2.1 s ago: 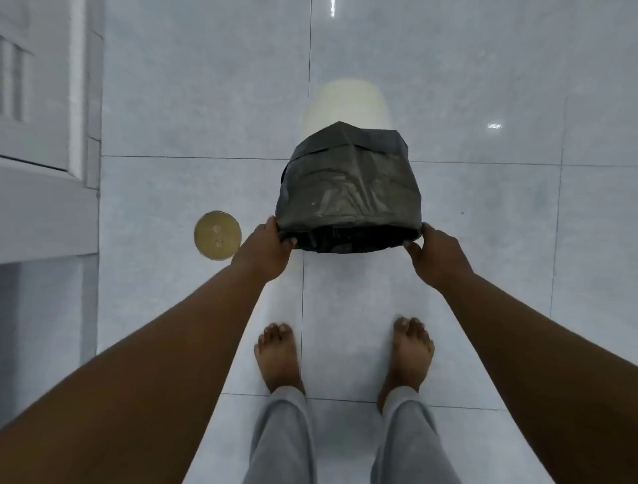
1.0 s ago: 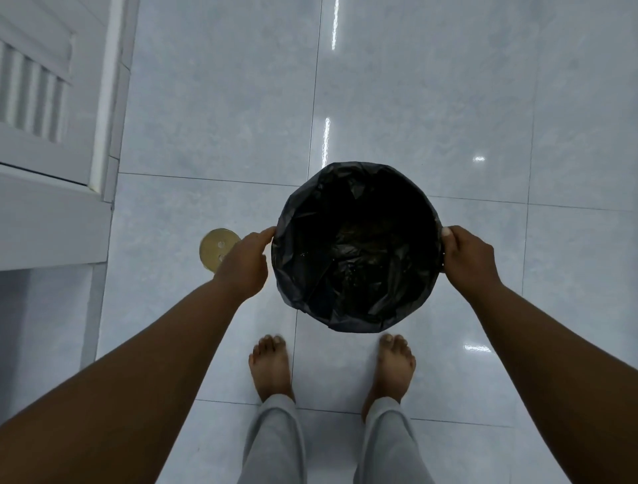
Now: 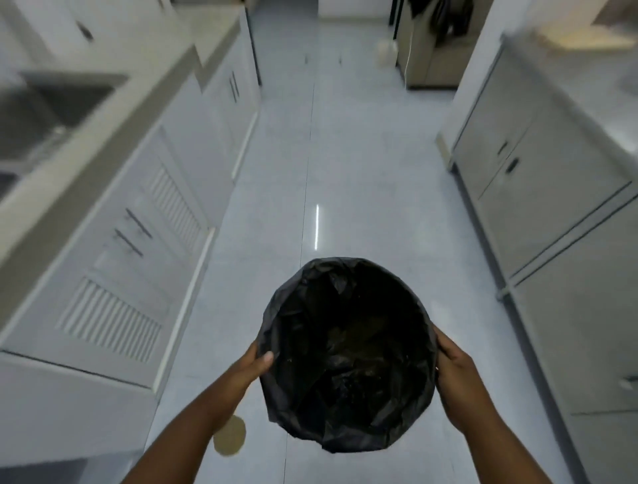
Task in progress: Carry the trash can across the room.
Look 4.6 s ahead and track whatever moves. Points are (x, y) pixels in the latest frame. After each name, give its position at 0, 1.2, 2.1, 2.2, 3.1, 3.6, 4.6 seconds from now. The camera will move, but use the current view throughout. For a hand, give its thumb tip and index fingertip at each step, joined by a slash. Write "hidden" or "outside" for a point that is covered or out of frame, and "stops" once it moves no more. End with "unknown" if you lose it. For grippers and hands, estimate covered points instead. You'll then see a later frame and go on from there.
white trash can with black liner: (348, 353) (329, 95) outside outside outside outside outside
left hand: (281, 353)/(283, 324) (233, 32)/(280, 51) outside outside outside outside outside
right hand: (421, 343)/(415, 319) (418, 63)/(395, 68) outside outside outside outside outside

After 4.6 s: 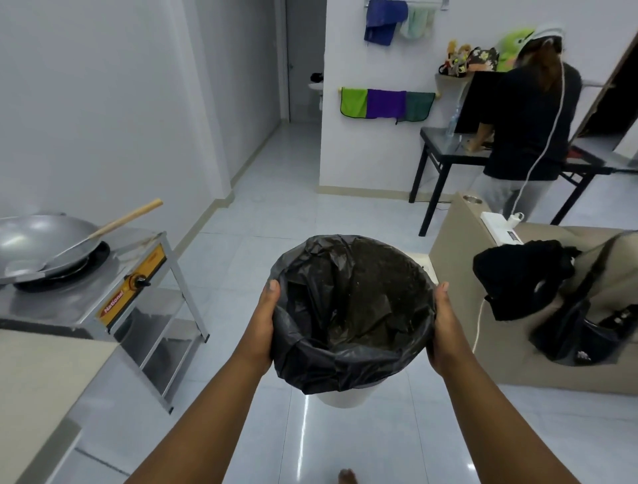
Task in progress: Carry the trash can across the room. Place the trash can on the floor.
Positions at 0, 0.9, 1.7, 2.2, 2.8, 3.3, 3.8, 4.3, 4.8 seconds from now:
white trash can with black liner: (352, 317) (314, 171) (270, 135) (223, 139) (195, 178) (211, 243) (218, 256) (219, 260) (202, 256)
left hand: (278, 278)/(301, 276) (277, 153)/(289, 160) (241, 126)/(247, 134) (198, 131)/(197, 144) (177, 174)/(176, 188) (194, 245)/(197, 257) (202, 264)/(206, 271) (215, 272)/(228, 275) (199, 267)/(207, 269)
right hand: (441, 279)/(404, 275) (355, 150)/(342, 154) (292, 115)/(283, 127) (235, 119)/(229, 130) (199, 164)/(196, 174) (211, 229)/(213, 238) (218, 240)/(221, 249) (232, 239)/(235, 252) (217, 239)/(217, 250)

